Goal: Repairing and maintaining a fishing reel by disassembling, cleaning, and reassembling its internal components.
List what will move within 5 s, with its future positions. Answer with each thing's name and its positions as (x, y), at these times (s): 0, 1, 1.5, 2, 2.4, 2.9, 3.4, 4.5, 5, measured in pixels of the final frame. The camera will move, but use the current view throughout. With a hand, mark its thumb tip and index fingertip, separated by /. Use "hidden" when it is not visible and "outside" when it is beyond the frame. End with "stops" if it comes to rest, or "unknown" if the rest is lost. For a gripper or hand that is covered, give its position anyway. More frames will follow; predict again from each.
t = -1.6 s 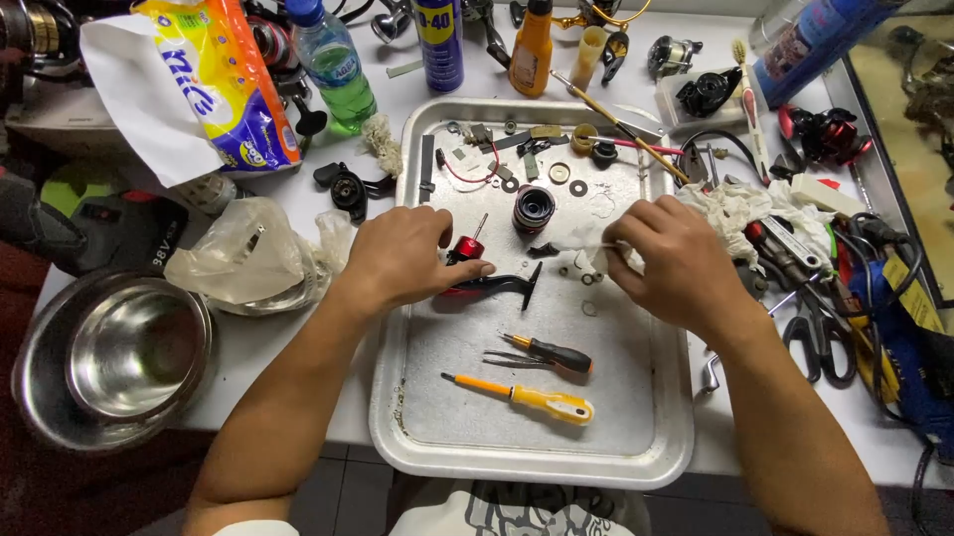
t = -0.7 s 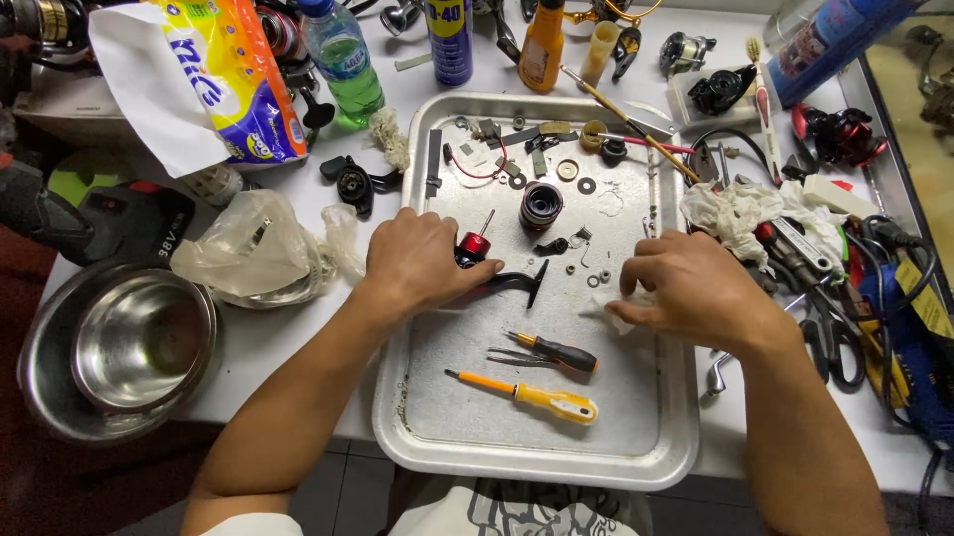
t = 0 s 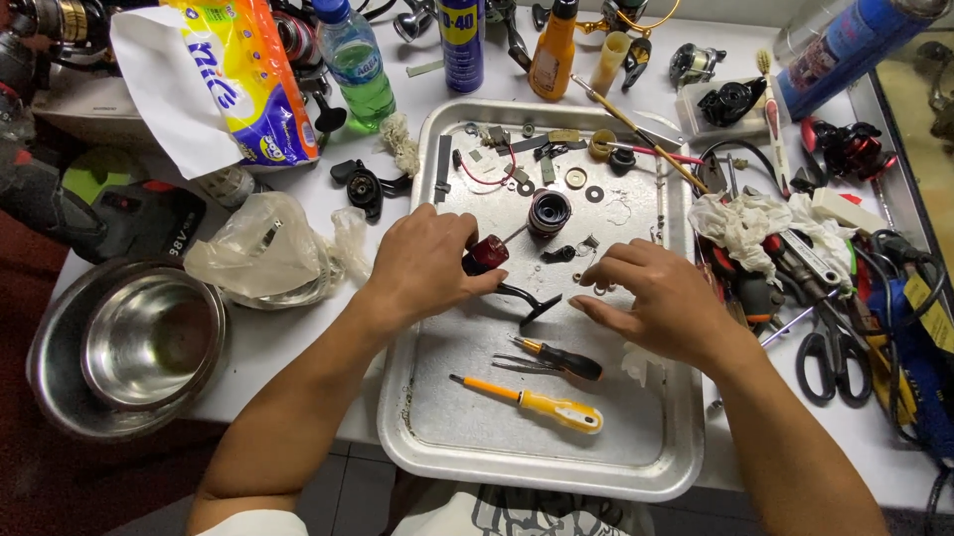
red and black fishing reel body: (484, 270) (516, 260) (517, 272) (593, 201) (586, 203) (592, 194) (562, 224) (516, 262) (501, 252)
crumpled white tissue: (639, 362) (639, 362) (639, 362) (639, 362) (631, 355) (623, 347) (487, 279) (482, 215) (482, 215)
left hand: (506, 273)/(465, 249) (541, 276)/(502, 244) (504, 225)/(540, 235) (585, 301)/(562, 308) (665, 352)/(654, 334) (595, 343)/(593, 338) (499, 251)/(471, 265) (526, 292)/(526, 231) (512, 282)/(514, 225)
right hand: (577, 300)/(583, 287) (585, 294)/(566, 278) (595, 293)/(571, 287) (682, 241)/(654, 223) (667, 241)/(646, 223) (671, 235)/(648, 217) (639, 261)/(616, 243) (586, 283)/(560, 260) (581, 302)/(567, 256)

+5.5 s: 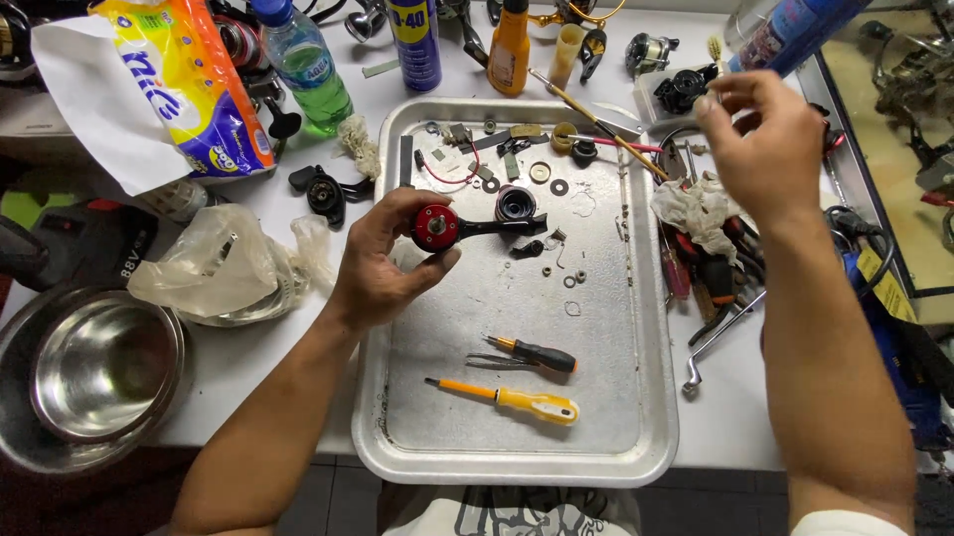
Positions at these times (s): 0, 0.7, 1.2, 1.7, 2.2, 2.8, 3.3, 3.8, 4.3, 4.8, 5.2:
red and black fishing reel body: (438, 228) (404, 219) (384, 199) (394, 231) (404, 232) (406, 242) (392, 220) stops
black reel rotor: (681, 91) (682, 91) (621, 178) (557, 274) (549, 283) (531, 282) (509, 295) (502, 298) (458, 231) (469, 245) (461, 238)
left hand: (455, 255)/(442, 204) (426, 237)/(423, 209) (420, 212)/(397, 183) (426, 223)/(391, 230) (431, 223)/(389, 230) (466, 242)/(431, 200) (520, 326)/(504, 283) (522, 329)/(498, 291) (467, 264)/(447, 218) (485, 282)/(457, 233) (439, 237)/(462, 230)
right hand: (704, 101)/(715, 94) (684, 105)/(691, 64) (632, 206)/(634, 157) (568, 288)/(561, 248) (559, 297)/(552, 257) (542, 298)/(535, 257) (528, 309)/(509, 265) (523, 311)/(500, 275) (656, 185)/(655, 185) (632, 206)/(631, 194) (613, 217)/(615, 204)

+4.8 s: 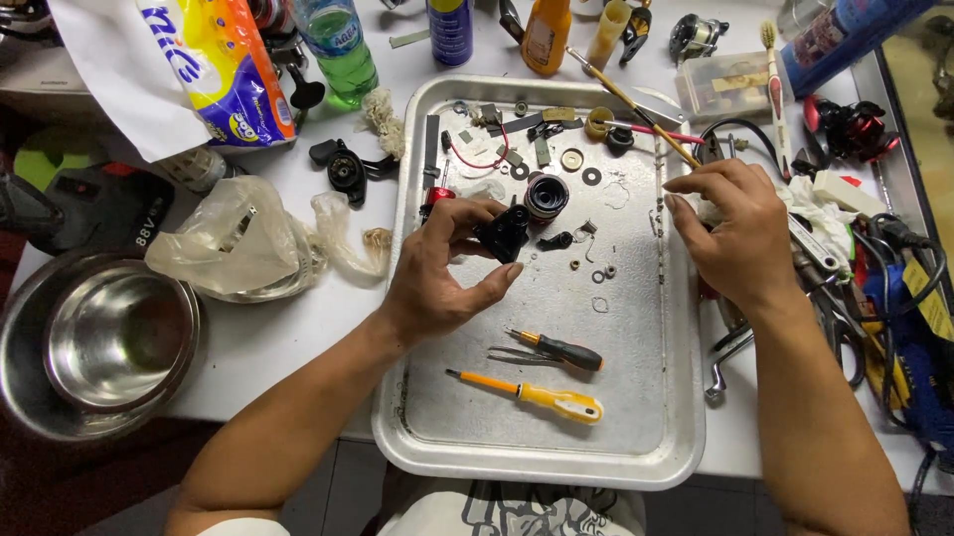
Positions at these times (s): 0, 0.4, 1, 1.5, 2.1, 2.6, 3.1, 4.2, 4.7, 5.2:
black reel rotor: (504, 234) (494, 226) (481, 217) (493, 226) (539, 280) (545, 289) (546, 270) (546, 289) (476, 216) (500, 255)
left hand: (515, 273)/(489, 219) (469, 222)/(492, 216) (450, 203)/(526, 236) (459, 209)/(530, 234) (505, 256)/(576, 291) (515, 273)/(575, 309) (509, 262)/(563, 263) (543, 325)/(553, 267) (481, 244)/(487, 195) (520, 293)/(515, 228)
right hand: (671, 200)/(671, 186) (650, 211)/(654, 196) (636, 218)/(642, 201) (625, 223)/(623, 206) (563, 308)/(557, 275) (578, 298)/(566, 287) (577, 290)/(573, 275) (569, 299)/(562, 284) (695, 199)/(666, 225) (664, 133)/(676, 121)

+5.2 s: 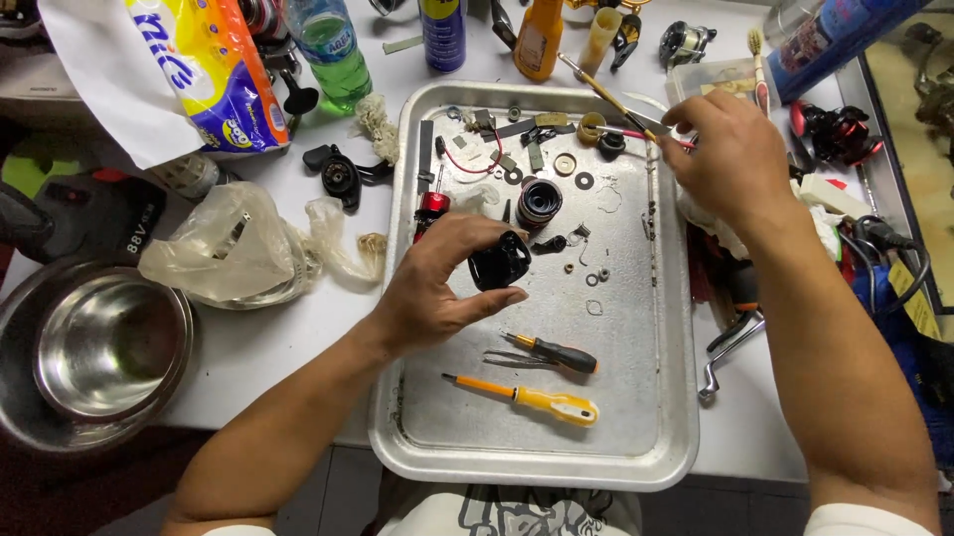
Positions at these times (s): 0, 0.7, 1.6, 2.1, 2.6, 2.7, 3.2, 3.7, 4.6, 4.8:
red-handled small brush: (641, 136) (641, 136) (641, 136) (641, 136) (641, 136) (641, 136) (638, 127) (645, 128) hidden (708, 230)
long yellow paintbrush: (626, 113) (632, 111) (645, 109) (634, 110) (631, 112) (630, 106) (641, 106) (642, 104) (663, 118) (663, 118)
left hand: (518, 298)/(513, 233) (518, 295)/(513, 234) (518, 294)/(511, 235) (518, 295)/(514, 235) (520, 294)/(512, 235) (519, 294)/(511, 235) (520, 296)/(515, 236) (519, 292)/(511, 232) (520, 300)/(515, 239) (525, 313)/(524, 253)
right hand: (657, 139)/(669, 127) (649, 142)/(671, 139) (681, 120)/(685, 115) (641, 143)/(650, 123) (631, 118)/(654, 113) (635, 113)/(656, 108) (638, 117)/(656, 102) (642, 122)/(653, 116) (664, 169)/(669, 133) (702, 224)/(669, 207)

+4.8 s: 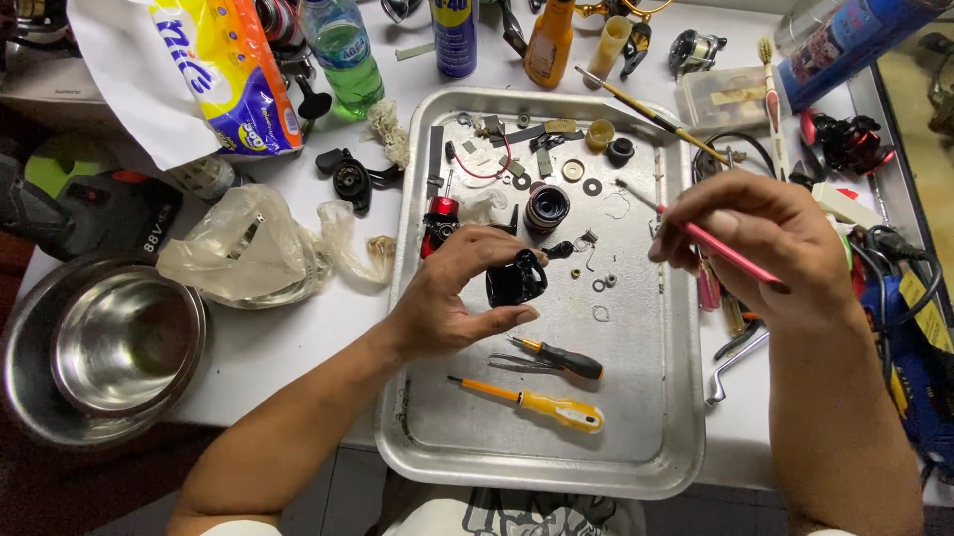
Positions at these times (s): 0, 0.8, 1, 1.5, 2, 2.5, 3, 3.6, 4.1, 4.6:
black reel rotor: (516, 278) (525, 307) (524, 307) (525, 309) (527, 313) (524, 310) (520, 300) stops
red-handled small brush: (710, 241) (639, 252) (636, 253) (634, 261) (622, 268) (665, 269) (619, 322) (618, 316) (631, 311) (599, 309)
left hand: (532, 319)/(531, 260) (533, 346)/(543, 286) (531, 347)/(543, 287) (533, 350)/(546, 290) (536, 350)/(550, 292) (532, 350)/(541, 291) (528, 331)/(534, 283) (519, 323)/(535, 288) (540, 329)/(531, 277) (544, 322)/(538, 273)
right hand: (708, 234)/(676, 217) (623, 275)/(592, 268) (620, 276)/(590, 269) (606, 287)/(582, 282) (599, 292)/(576, 286) (637, 287)/(621, 272) (590, 319)/(581, 300) (591, 309)/(583, 290) (609, 312)/(604, 290) (582, 314)/(578, 293)

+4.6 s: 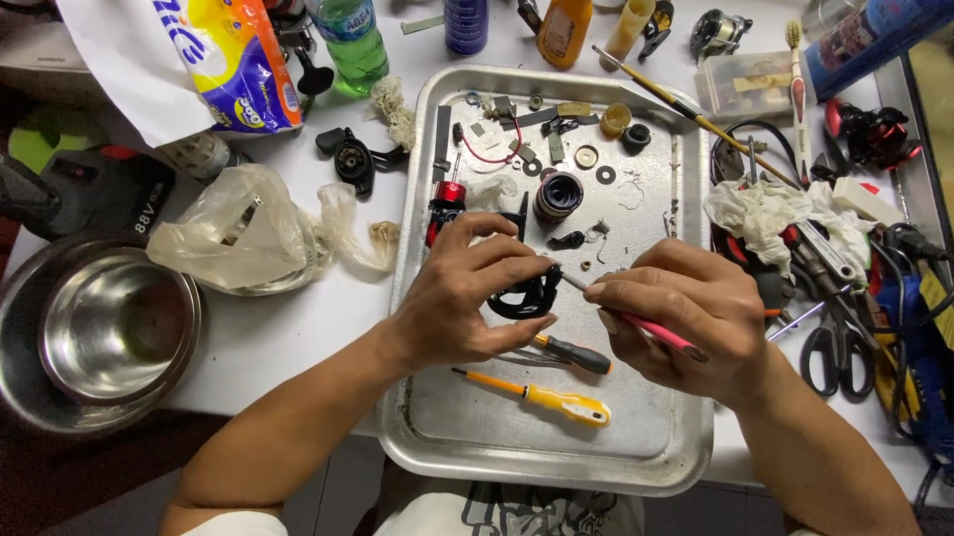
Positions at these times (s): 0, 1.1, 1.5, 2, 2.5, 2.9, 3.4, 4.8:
black reel rotor: (525, 290) (540, 299) (543, 302) (538, 298) (534, 303) stops
red-handled small brush: (641, 320) (683, 247) (666, 244) (689, 237) (676, 243) (673, 250) (650, 338) (686, 269)
left hand: (556, 318)/(551, 266) (551, 324)/(564, 274) (554, 339)/(564, 273) (551, 338)/(562, 270) (544, 342)/(555, 285) (539, 336)/(565, 292) (539, 340)/(549, 278) (537, 333)/(561, 286)
right hand: (602, 314)/(598, 291) (663, 264)/(647, 253) (647, 255)/(629, 250) (675, 247)/(660, 239) (659, 254)/(638, 240) (652, 262)/(632, 250) (607, 323)/(597, 299) (656, 272)/(637, 269)

